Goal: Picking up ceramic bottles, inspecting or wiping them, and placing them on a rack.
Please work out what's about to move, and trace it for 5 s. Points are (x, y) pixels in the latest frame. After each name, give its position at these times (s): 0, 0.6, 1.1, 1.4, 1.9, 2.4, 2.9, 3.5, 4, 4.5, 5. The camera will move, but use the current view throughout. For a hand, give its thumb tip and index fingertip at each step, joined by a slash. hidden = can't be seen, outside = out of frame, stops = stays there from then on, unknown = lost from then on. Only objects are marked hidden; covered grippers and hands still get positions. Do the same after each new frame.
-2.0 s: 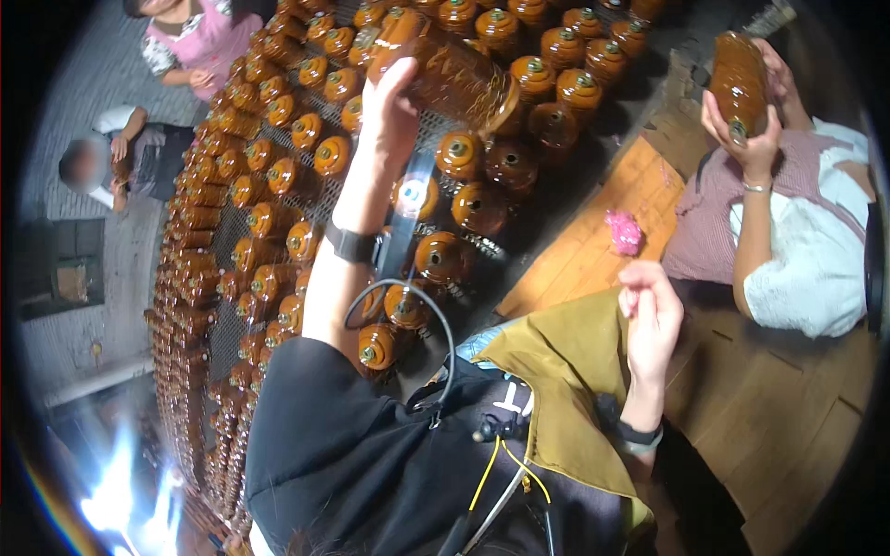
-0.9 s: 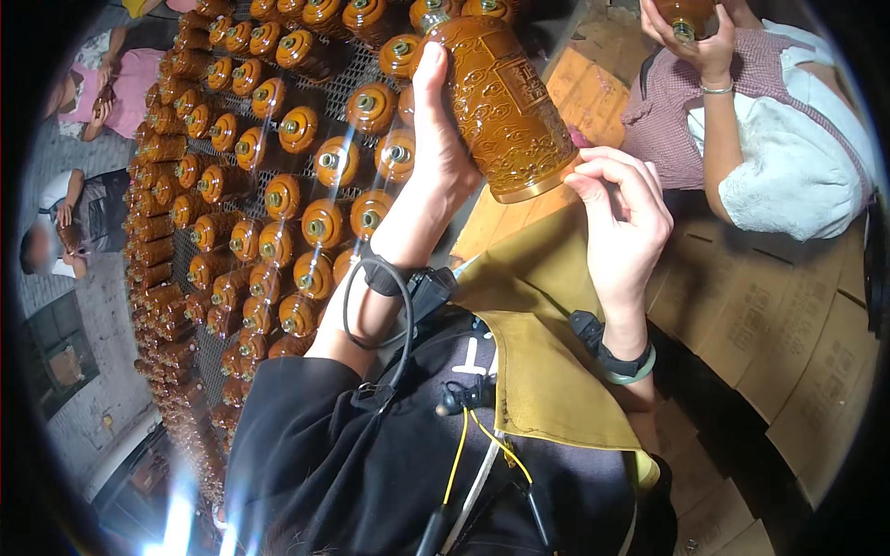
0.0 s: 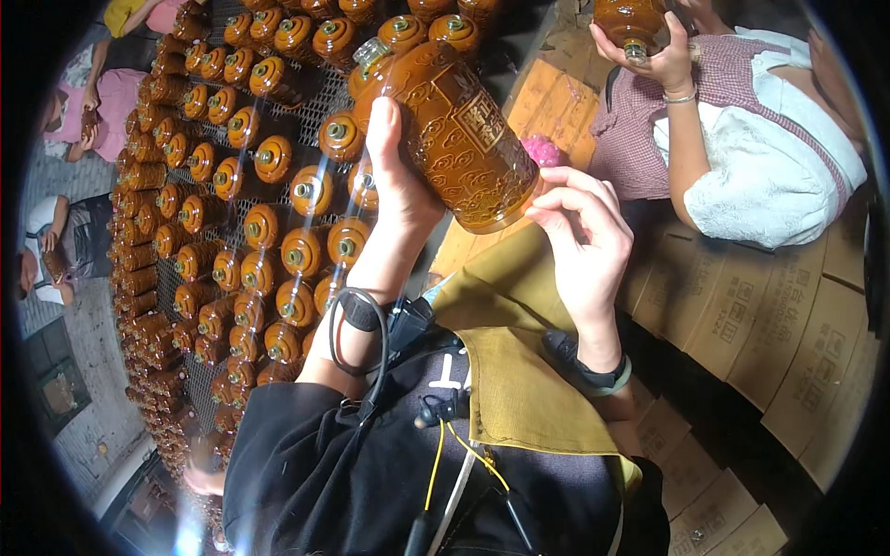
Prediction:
amber embossed bottle: (452, 135) (444, 133) (449, 129) (453, 122) (443, 118) (443, 113) (447, 118) (443, 126) (431, 104) (476, 113) (243, 87)
small wad of pink tape: hidden hidden hidden hidden (567, 194) (567, 190) (575, 204) (642, 196) hidden hidden hidden
left hand: (372, 97)/(416, 70) (356, 106)/(394, 76) (380, 85)/(414, 68) (398, 75)/(421, 68) (405, 93)/(390, 80) (403, 104)/(389, 81) (409, 117)/(391, 90) (352, 94)/(463, 57) (319, 81)/(414, 37) (418, 88)/(437, 60) (258, 76)/(215, 83)
right hand: (537, 210)/(547, 197) (530, 208)/(540, 198) (539, 194)/(537, 183) (546, 198)/(546, 196) (526, 186)/(545, 158) (529, 175)/(542, 166) (553, 184)/(556, 186) (695, 181)/(675, 154) (731, 280)/(733, 272) (529, 162)/(533, 124) (523, 184)/(513, 183)

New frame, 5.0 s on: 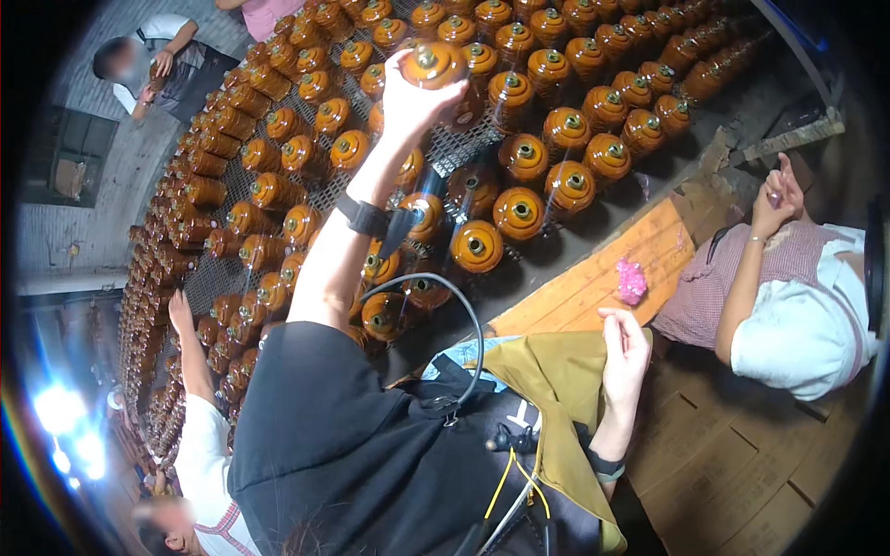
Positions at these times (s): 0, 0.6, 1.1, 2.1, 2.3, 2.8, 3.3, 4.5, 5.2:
amber embossed bottle: (435, 76) (462, 146) (459, 140) hidden hidden hidden hidden hidden hidden
amber embossed bottle: (510, 97) (510, 97) (526, 98) (630, 204) (633, 211) (627, 205) (639, 209) (627, 200) (515, 80)
small wad of pink tape: hidden hidden hidden (676, 321) (678, 328) (672, 324) hidden (757, 317) hidden
left hand: (460, 81)/(417, 55) (481, 162)/(453, 121) (541, 119)/(509, 81) (570, 156)/(614, 152) (578, 160)/(619, 161) (576, 158)/(614, 149) (616, 175)/(632, 160) (596, 137)/(617, 143) (534, 88)/(497, 46)
right hand: (609, 320)/(602, 314) (620, 325)/(615, 319) (626, 326)/(622, 319) (640, 297)/(672, 282) (646, 302)/(676, 293) (643, 295)/(668, 294) (665, 292)/(672, 293) (779, 347)/(786, 316) (703, 332)/(700, 326)

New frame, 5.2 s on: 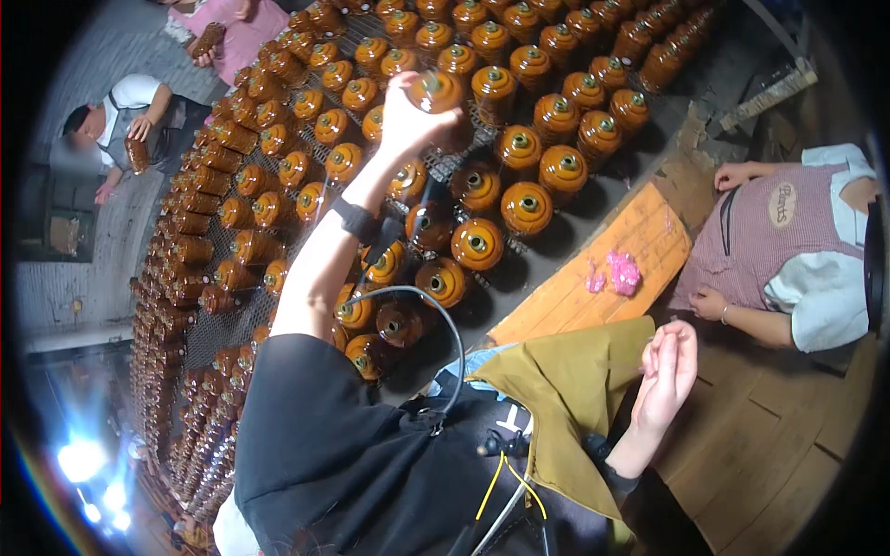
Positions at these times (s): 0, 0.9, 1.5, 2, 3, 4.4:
amber embossed bottle: (439, 106) (419, 103) hidden hidden hidden hidden
amber embossed bottle: (378, 126) (376, 126) (527, 170) (594, 218) (596, 213) (607, 201)
small wad of pink tape: hidden hidden (636, 289) (663, 328) (667, 323) hidden
left hand: (457, 112)/(414, 76) (396, 131)/(364, 107) (465, 123)/(516, 109) (552, 168)/(587, 157) (558, 174)/(582, 148) (573, 160)/(599, 148)
right hand: (672, 336)/(668, 330) (634, 320)/(644, 303) (604, 283)/(631, 261) (628, 310)/(654, 298) (633, 308)/(652, 298) (662, 290)/(675, 288)

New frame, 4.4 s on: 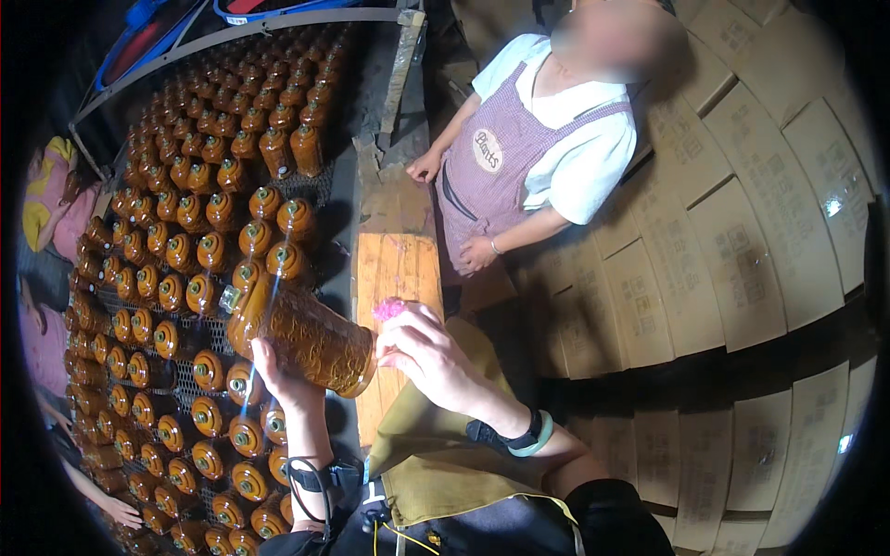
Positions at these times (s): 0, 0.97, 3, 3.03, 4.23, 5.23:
amber embossed bottle: hidden hidden (165, 335) (158, 338) (293, 310) (289, 299)
small wad of pink tape: hidden (413, 266) hidden hidden (401, 332) hidden
left hand: (249, 342)/(268, 302) (235, 324)/(258, 290) (179, 334)/(143, 337) (174, 334)/(137, 335) (239, 317)/(266, 270) (248, 294)/(265, 264)
right hand: (386, 358)/(388, 351) (438, 278)/(423, 270) (416, 326)/(416, 323) (414, 326)/(415, 323) (370, 347)/(377, 324) (371, 320)/(365, 314)

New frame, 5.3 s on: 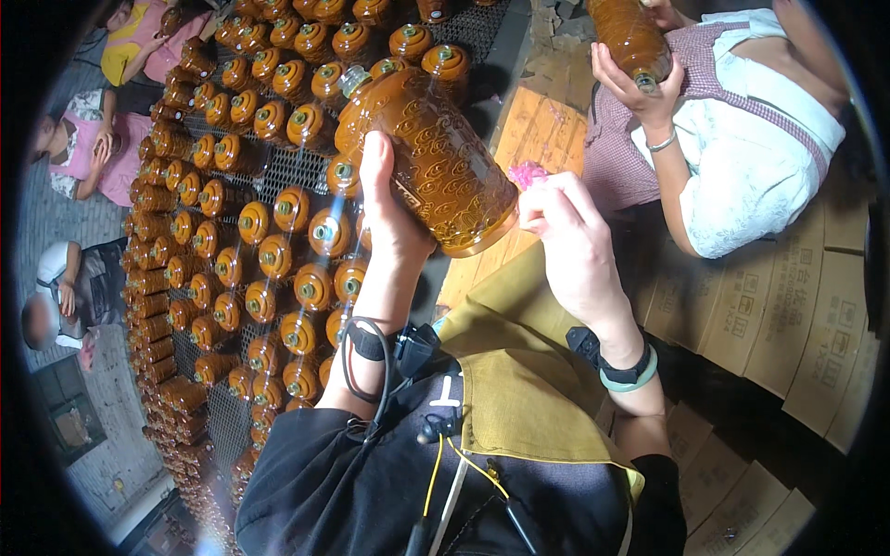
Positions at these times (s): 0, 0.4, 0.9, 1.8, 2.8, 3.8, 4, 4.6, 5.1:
amber embossed bottle: (428, 160) (427, 149) (419, 149) (261, 165) hidden hidden hidden hidden hidden
amber embossed bottle: hidden hidden hidden hidden (262, 118) (367, 131) stops
small wad of pink tape: hidden hidden (569, 142) hidden hidden (520, 178) (523, 179) (524, 185) hidden
left hand: (370, 140)/(397, 111) (364, 128)/(390, 111) (322, 131)/(378, 102) (277, 165)/(241, 163) (250, 124)/(230, 110) (277, 148)/(300, 114) (284, 150)/(307, 122) (283, 155)/(305, 136) (287, 142)/(317, 114)
right hand: (530, 223)/(528, 214) (532, 220)/(531, 216) (578, 159)/(566, 147) (607, 195)/(604, 198) (549, 214)/(545, 210) (469, 181)/(478, 164) (476, 178)/(484, 163) (481, 182)/(478, 167) (487, 165)/(482, 158)

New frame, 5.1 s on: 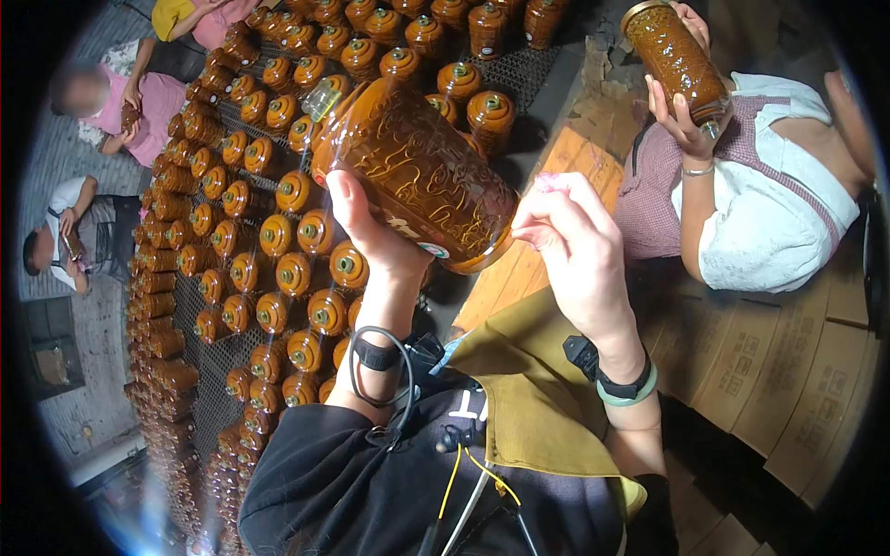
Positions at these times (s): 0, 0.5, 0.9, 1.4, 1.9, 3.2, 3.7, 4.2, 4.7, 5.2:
amber embossed bottle: (417, 172) (420, 167) (412, 157) (423, 155) (271, 143) hidden hidden hidden hidden hidden
amber embossed bottle: hidden hidden hidden hidden hidden (373, 108) (334, 125) (465, 142) (458, 138) (452, 143)
small wad of pink tape: hidden hidden hidden (591, 157) (649, 241) (601, 265) (587, 226) (581, 208) (581, 207) hidden
left hand: (332, 172)/(364, 146) (327, 161)/(361, 128) (344, 148)/(375, 118) (342, 134)/(378, 108) (275, 130)/(238, 125) (388, 121)/(353, 92) (266, 114)/(297, 93) (404, 116)/(448, 108) (411, 115)/(446, 110) (369, 128)/(473, 92)
right hand: (527, 229)/(524, 223) (522, 230)/(525, 209) (544, 236)/(538, 225) (601, 172)/(589, 167) (676, 213)/(665, 210) (588, 265)/(601, 244) (592, 223)/(595, 203) (577, 207)/(585, 203) (580, 197)/(582, 193) (565, 208)/(576, 184)

